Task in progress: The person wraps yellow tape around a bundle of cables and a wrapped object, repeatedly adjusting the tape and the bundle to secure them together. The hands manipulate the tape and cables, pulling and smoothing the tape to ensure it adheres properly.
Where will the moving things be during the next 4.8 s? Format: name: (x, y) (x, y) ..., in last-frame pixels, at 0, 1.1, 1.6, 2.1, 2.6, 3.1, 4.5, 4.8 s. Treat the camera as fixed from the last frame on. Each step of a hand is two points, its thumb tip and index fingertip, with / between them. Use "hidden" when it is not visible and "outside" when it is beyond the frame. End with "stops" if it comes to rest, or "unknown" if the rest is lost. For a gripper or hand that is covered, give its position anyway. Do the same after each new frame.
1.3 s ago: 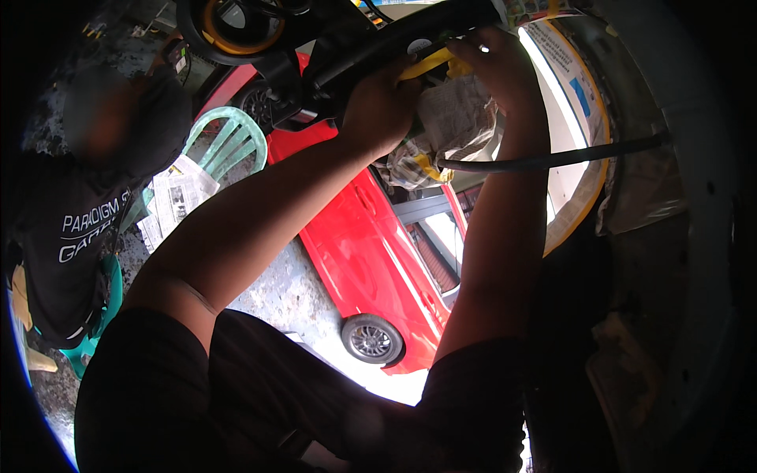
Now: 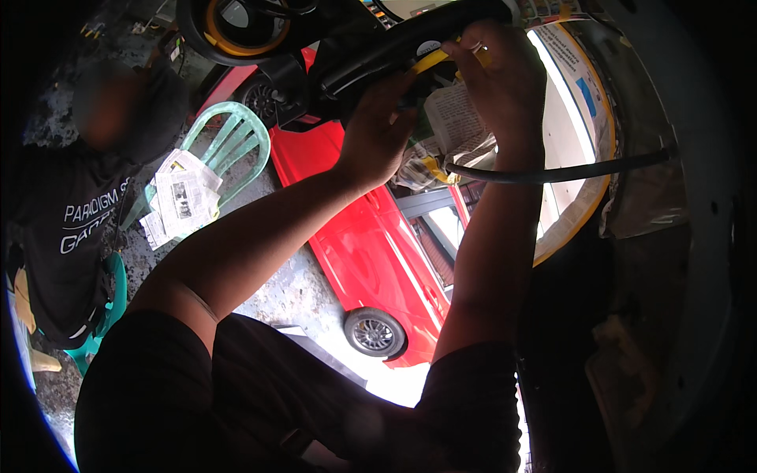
yellow masking tape strip: (432, 60) (433, 55) (441, 57) (452, 69) (445, 76) (435, 75) (411, 86) (413, 83)
left hand: (410, 114)/(411, 75) (415, 104)/(413, 63) (434, 111)/(426, 70) (442, 112)/(433, 74) (442, 118)/(428, 78) (446, 116)/(421, 72) (353, 246)/(354, 220) (349, 253)/(349, 229)
right hand: (447, 47)/(466, 42) (445, 39)/(462, 37) (450, 41)/(466, 42) (465, 52)/(473, 43) (459, 68)/(458, 57) (443, 70)/(444, 55) (429, 78)/(437, 65) (425, 69)/(440, 64)

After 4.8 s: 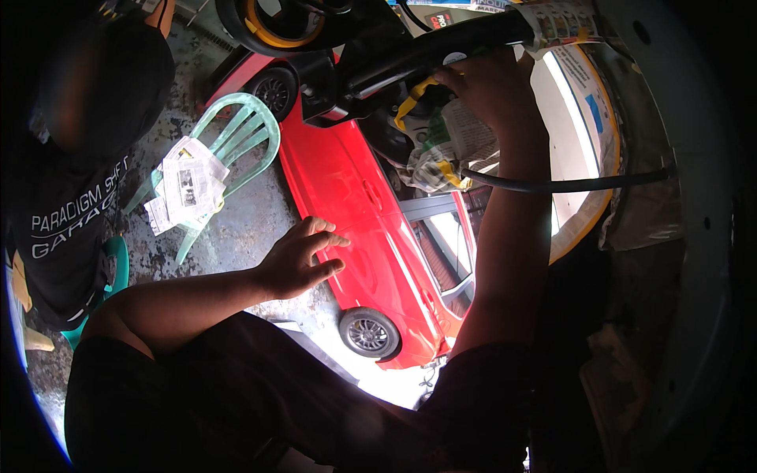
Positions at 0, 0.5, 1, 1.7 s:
yellow masking tape strip: (420, 89) (424, 86) (426, 79) (421, 72)
left hand: (339, 268)/(342, 240) (331, 290)/(335, 271) (327, 294)/(333, 276) (314, 274)/(319, 255)
right hand: (435, 74)/(453, 69) (439, 81)/(446, 68) (459, 75)/(461, 63) (530, 117)/(552, 98)

